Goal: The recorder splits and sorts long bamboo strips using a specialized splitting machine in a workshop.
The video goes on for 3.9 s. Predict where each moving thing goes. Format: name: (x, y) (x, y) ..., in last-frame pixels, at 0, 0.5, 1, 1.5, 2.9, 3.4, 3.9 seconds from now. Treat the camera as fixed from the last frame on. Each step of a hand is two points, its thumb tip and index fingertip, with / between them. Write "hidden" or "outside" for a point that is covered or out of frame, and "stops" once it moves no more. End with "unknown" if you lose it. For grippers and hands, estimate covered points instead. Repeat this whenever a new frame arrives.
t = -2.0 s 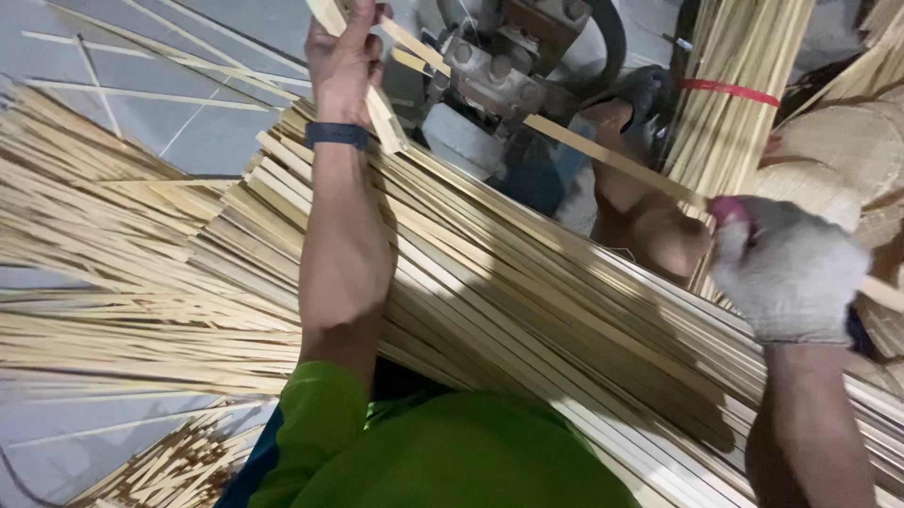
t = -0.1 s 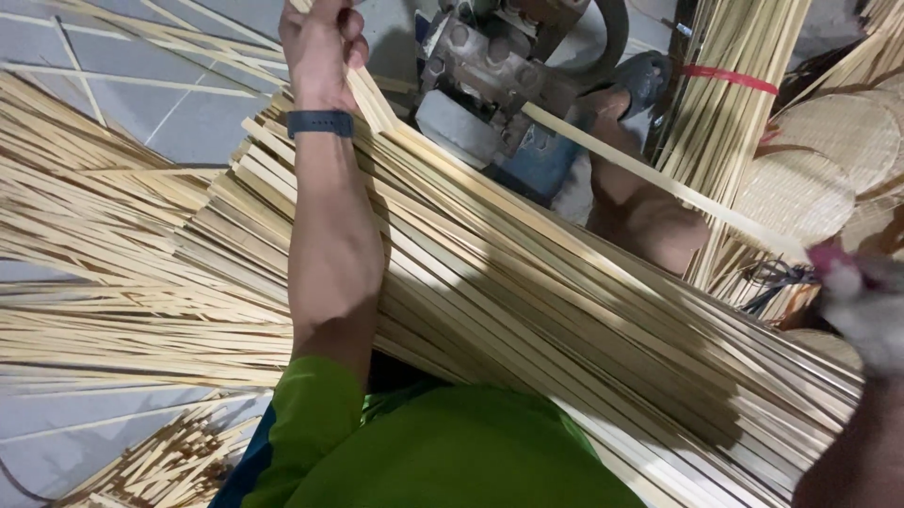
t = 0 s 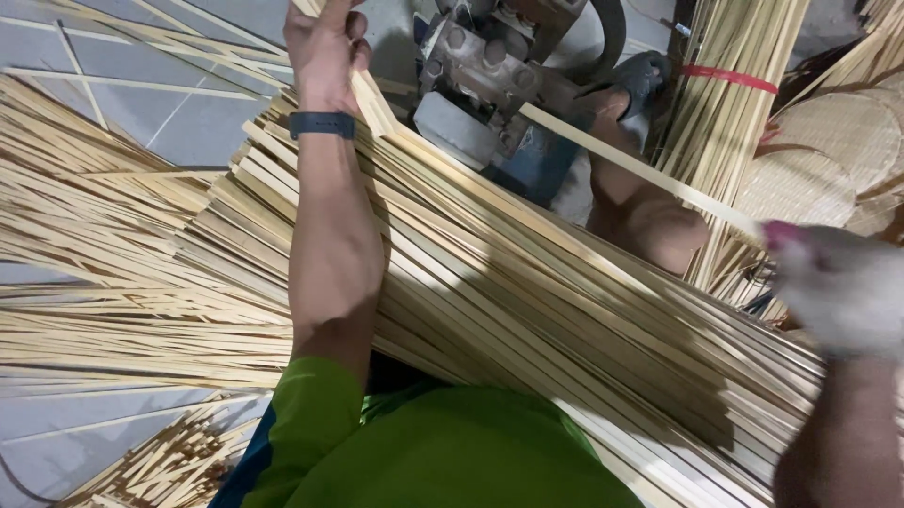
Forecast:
bunch of split bamboo strips: (356, 85) (381, 85) (382, 85) (342, 71) (369, 87) (365, 91) (361, 95)
flat bamboo strip: (664, 181) (591, 142) (412, 31) hidden hidden hidden hidden
flat bamboo strip: hidden hidden hidden (709, 190) (413, 37) hidden hidden
flat bamboo strip: hidden hidden hidden hidden hidden (619, 231) (686, 188)
left hand: outside outside outside/(364, 9) outside outside/(340, 6) unknown
right hand: (799, 248)/(797, 255) (737, 199)/(765, 229) (557, 224)/(551, 217) (818, 253)/(807, 258) (580, 231)/(572, 226) (690, 258)/(678, 264) (822, 240)/(816, 254)

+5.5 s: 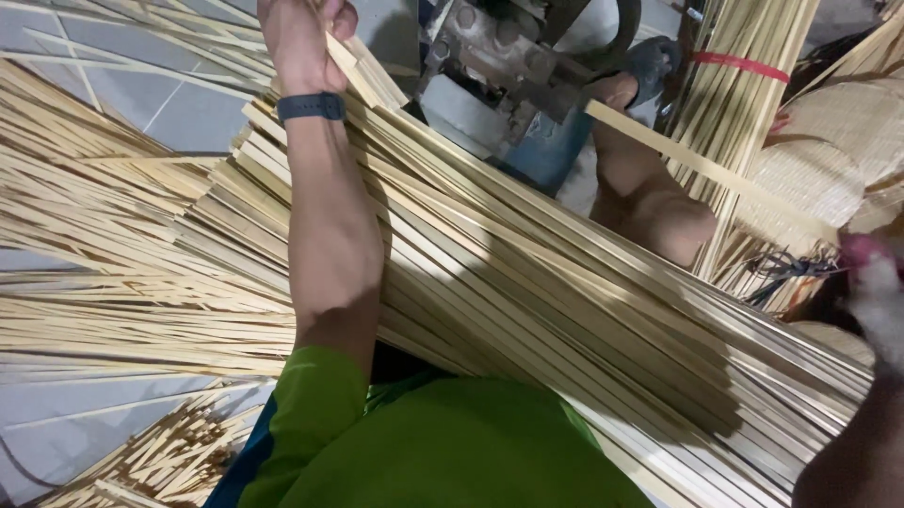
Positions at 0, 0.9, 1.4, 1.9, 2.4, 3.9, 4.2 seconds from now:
bunch of split bamboo strips: hidden (376, 66) (392, 76) (380, 72) (362, 66) hidden (367, 66)
flat bamboo strip: (734, 182) (639, 147) (600, 126) (429, 21) hidden hidden hidden
flat bamboo strip: hidden hidden hidden hidden hidden (671, 214) (703, 171)
right hand: (759, 230)/(759, 221) (704, 162)/(704, 182) (685, 178)/(719, 199) (627, 232)/(615, 212) (811, 236)/(808, 240) (750, 245)/(744, 233) (797, 234)/(789, 230)

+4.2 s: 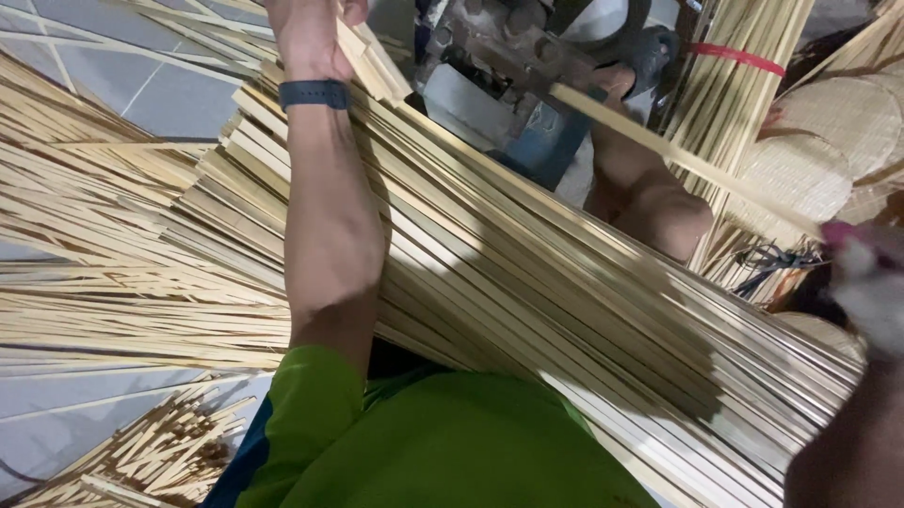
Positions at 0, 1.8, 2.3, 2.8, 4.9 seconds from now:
bunch of split bamboo strips: (364, 56) hidden (376, 70) (387, 74) (392, 67)
flat bamboo strip: hidden hidden (652, 150) (618, 137) hidden

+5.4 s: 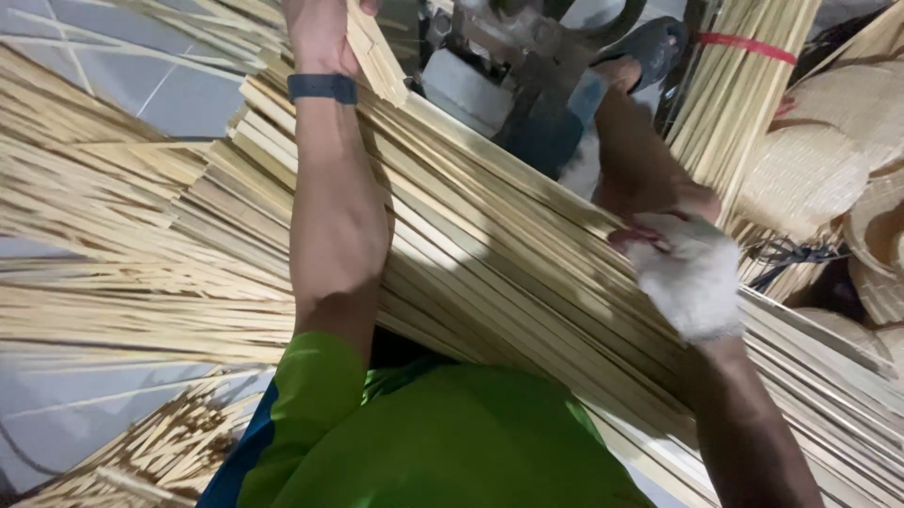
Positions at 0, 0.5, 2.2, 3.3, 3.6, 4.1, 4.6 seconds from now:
bunch of split bamboo strips: hidden hidden (366, 49) (358, 63) (383, 66) (386, 67) (362, 46)
flat bamboo strip: (600, 214) (714, 162) outside hidden hidden hidden hidden
flat bamboo strip: hidden hidden (627, 220) (668, 159) (655, 138) (575, 88) hidden
right hand: (640, 223)/(634, 224) (837, 255)/(828, 258) (659, 232)/(652, 219) (784, 224)/(804, 230) (777, 195)/(791, 210) (626, 210)/(635, 193) (758, 250)/(753, 229)

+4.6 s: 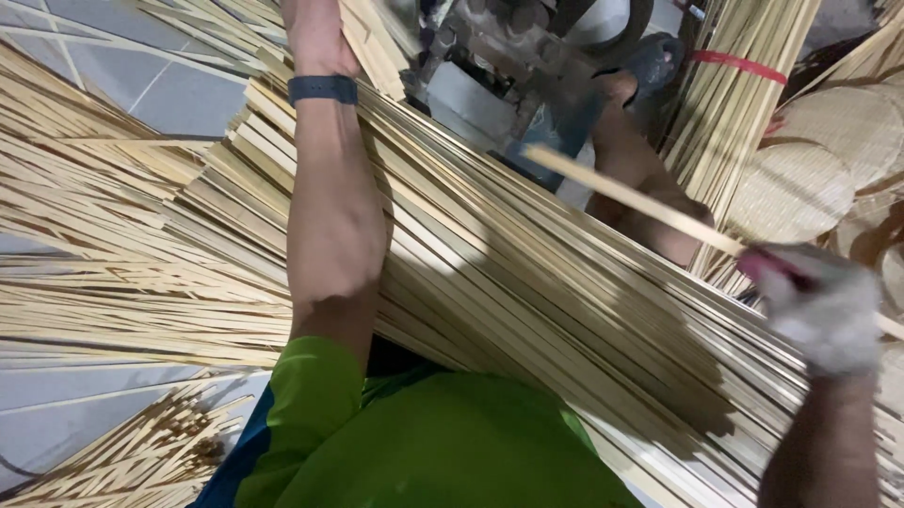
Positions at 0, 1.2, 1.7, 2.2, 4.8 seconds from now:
bunch of split bamboo strips: (367, 45) (396, 60) (184, 134) outside hidden
flat bamboo strip: (678, 220) (585, 103) hidden hidden hidden
right hand: (756, 260)/(751, 240) (740, 194)/(758, 209) (599, 236)/(600, 222) (602, 233)/(600, 203) (606, 198)/(599, 194)

